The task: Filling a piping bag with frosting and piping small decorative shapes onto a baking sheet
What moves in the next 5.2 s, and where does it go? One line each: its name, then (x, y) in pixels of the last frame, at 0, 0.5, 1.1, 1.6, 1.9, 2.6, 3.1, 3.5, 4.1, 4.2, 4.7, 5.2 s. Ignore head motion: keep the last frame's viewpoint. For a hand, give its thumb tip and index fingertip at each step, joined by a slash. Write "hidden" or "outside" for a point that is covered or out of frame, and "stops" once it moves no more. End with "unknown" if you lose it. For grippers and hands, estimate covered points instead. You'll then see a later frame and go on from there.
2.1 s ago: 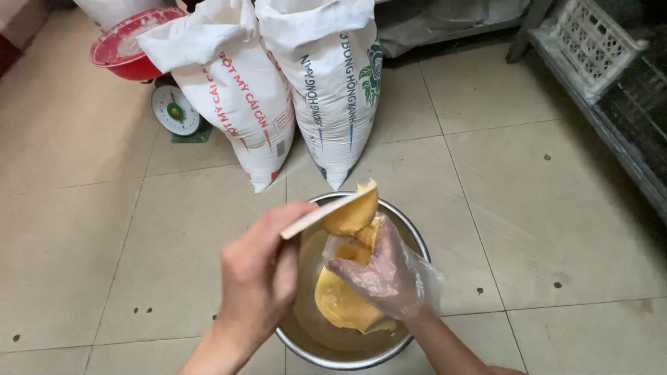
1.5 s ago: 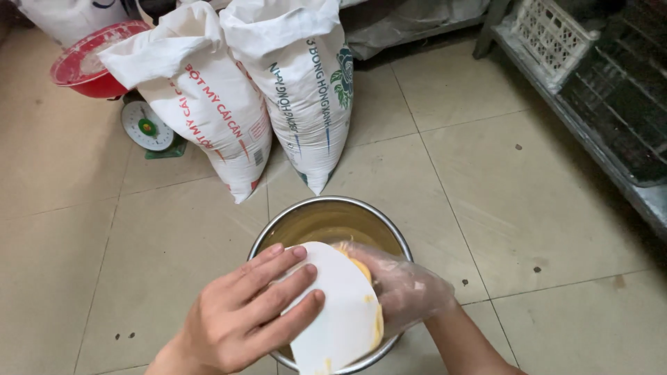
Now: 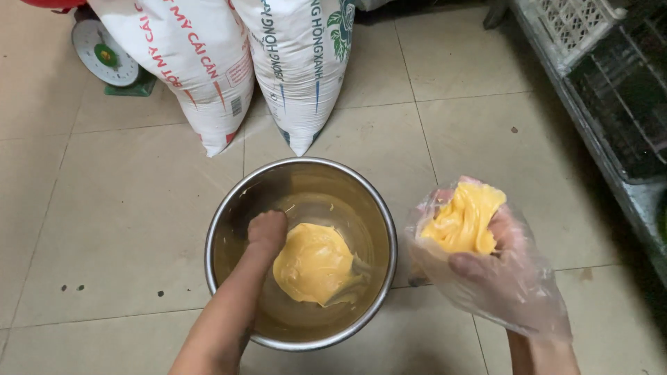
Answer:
clear plastic piping bag: (474, 242) (411, 243) (328, 235) (334, 200) (343, 195) (345, 227) (332, 186) (356, 155) (324, 203) (332, 151) (353, 147) (315, 225)
left hand: (272, 227)/(279, 225) (296, 209)/(287, 224) (268, 196)/(266, 212) (318, 202)/(302, 165) (317, 172)/(304, 183) (325, 225)/(313, 238) (312, 203)/(333, 174) (357, 187)/(364, 193) (318, 192)/(349, 185) (308, 173)/(348, 188) (349, 208)/(359, 229) (321, 169)/(364, 178)
right hand: (458, 259)/(464, 180) (386, 267)/(404, 185) (317, 243)/(327, 239) (332, 192)/(332, 157) (353, 178)/(360, 159) (335, 229)/(342, 204) (291, 180)/(318, 164) (338, 86)/(335, 134) (268, 132)/(273, 167) (266, 121)/(273, 164) (283, 88)/(304, 124) (293, 111)/(300, 152)

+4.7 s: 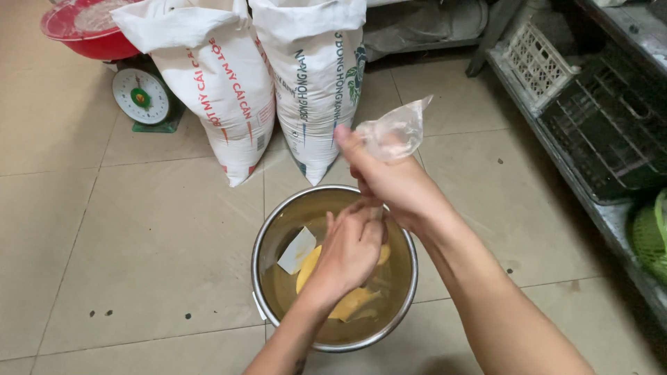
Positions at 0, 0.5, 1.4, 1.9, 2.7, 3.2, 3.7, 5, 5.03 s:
clear plastic piping bag: (384, 172) (352, 236) (318, 236) (312, 232) (316, 235) (284, 227) (230, 218) hidden outside
left hand: (379, 221)/(386, 240) (366, 188)/(394, 196) (331, 204)/(337, 227) (322, 232)/(316, 236) (322, 232)/(316, 241) (262, 195)/(292, 215) (171, 184)/(183, 172) unknown
right hand: (337, 128)/(346, 155) (330, 144)/(330, 178) (428, 226)/(413, 230) (439, 233)/(424, 232) (435, 234)/(418, 237) (446, 237)/(430, 242) (502, 190)/(469, 197) outside outside

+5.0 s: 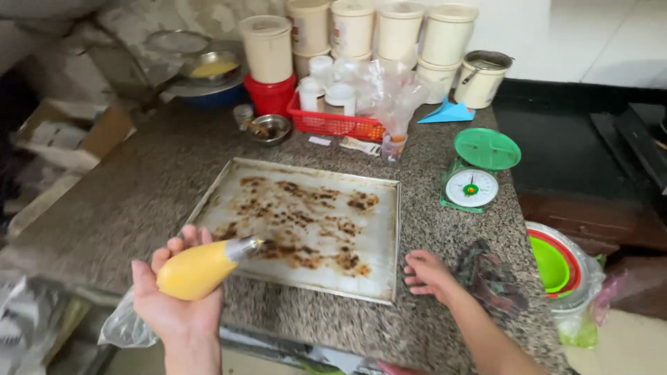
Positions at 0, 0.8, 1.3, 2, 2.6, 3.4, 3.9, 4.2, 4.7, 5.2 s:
clear plastic piping bag: (195, 271) (337, 146) (386, 152) (395, 164) (397, 166) (397, 165) (397, 164) (397, 160) (384, 160) (389, 174)
left hand: (137, 265)/(164, 264) (338, 114)/(355, 142) (404, 131)/(397, 157) (411, 153)/(400, 165) (405, 161)/(397, 166) (407, 160)/(403, 155) (406, 160)/(403, 155) (410, 155)/(403, 149) (409, 143)/(393, 155) (408, 161)/(392, 176)
right hand: (408, 255)/(409, 253) (408, 183)/(409, 173) (390, 184)/(387, 174) (390, 192)/(389, 183) (389, 193)/(387, 185) (389, 191)/(387, 183) (389, 192)/(387, 183) (391, 188)/(390, 179) (386, 192)/(385, 184) (387, 205)/(385, 196)

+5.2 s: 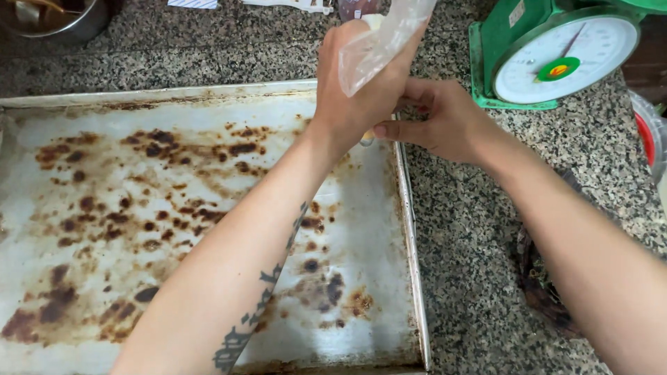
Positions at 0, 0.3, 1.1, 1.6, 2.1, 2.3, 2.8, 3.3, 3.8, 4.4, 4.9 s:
clear plastic piping bag: (373, 60) (375, 61) (381, 59) (378, 54) (371, 76) (374, 98) (377, 98) (382, 98) (383, 95) (373, 91) (371, 142)
left hand: (422, 20)/(381, 67) (422, 26)/(383, 72) (425, 26)/(402, 62) (434, 13)/(415, 60) outside/(406, 53) (446, 56)/(405, 119) (433, 64)/(391, 113) (435, 65)/(406, 118) (437, 59)/(396, 114) (470, 39)/(437, 89) (485, 112)/(423, 175)
right hand: (375, 131)/(367, 107) (377, 130)/(368, 110) (377, 132)/(370, 112) (382, 131)/(372, 102) (386, 161)/(388, 139) (381, 175)/(373, 136) (380, 170)/(373, 139) (380, 174)/(373, 142) (383, 171)/(375, 143) (393, 165)/(386, 130) (396, 208)/(395, 189)

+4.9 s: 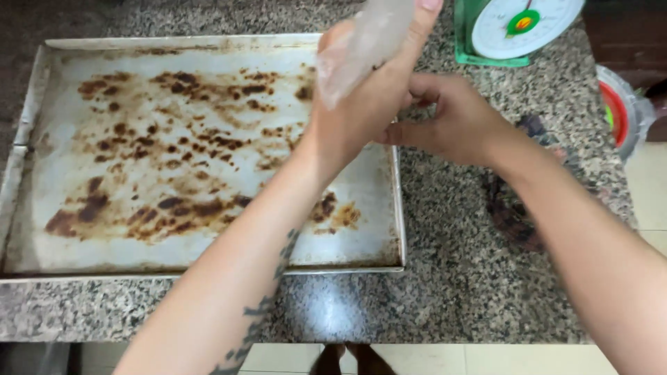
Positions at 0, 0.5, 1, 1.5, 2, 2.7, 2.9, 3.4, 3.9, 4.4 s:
clear plastic piping bag: (356, 60) (370, 84) (373, 82) (378, 80) (379, 81) (357, 90) (378, 110) (381, 111) (386, 107) (386, 108)
left hand: (432, 4)/(393, 71) (425, 50)/(397, 106) (425, 49)/(387, 96) (429, 49)/(396, 92) (427, 51)/(394, 91) (446, 52)/(415, 117) (446, 89)/(399, 133) (436, 99)/(404, 143) (437, 89)/(393, 133) (435, 89)/(397, 135)
right hand: (380, 136)/(380, 120) (377, 150)/(369, 126) (374, 151)/(370, 129) (377, 151)/(374, 129) (377, 151)/(373, 127) (383, 176)/(395, 160) (386, 181)/(381, 152) (380, 181)/(377, 155) stops

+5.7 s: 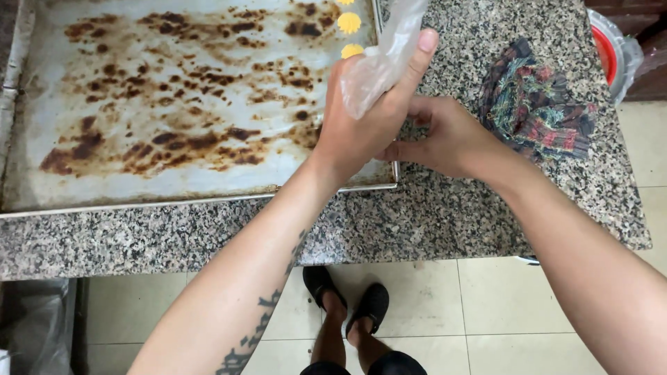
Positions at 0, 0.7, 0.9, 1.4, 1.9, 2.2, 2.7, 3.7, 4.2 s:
clear plastic piping bag: (377, 73) (386, 69) (389, 68) (385, 64) outside outside outside outside outside
left hand: (434, 44)/(388, 102) (436, 42)/(392, 100) (436, 40)/(390, 93) (433, 35)/(388, 90) outside outside outside outside outside
right hand: (379, 154)/(372, 127) (379, 153)/(378, 132) (380, 152)/(379, 132) (380, 151)/(377, 129) outside outside unknown

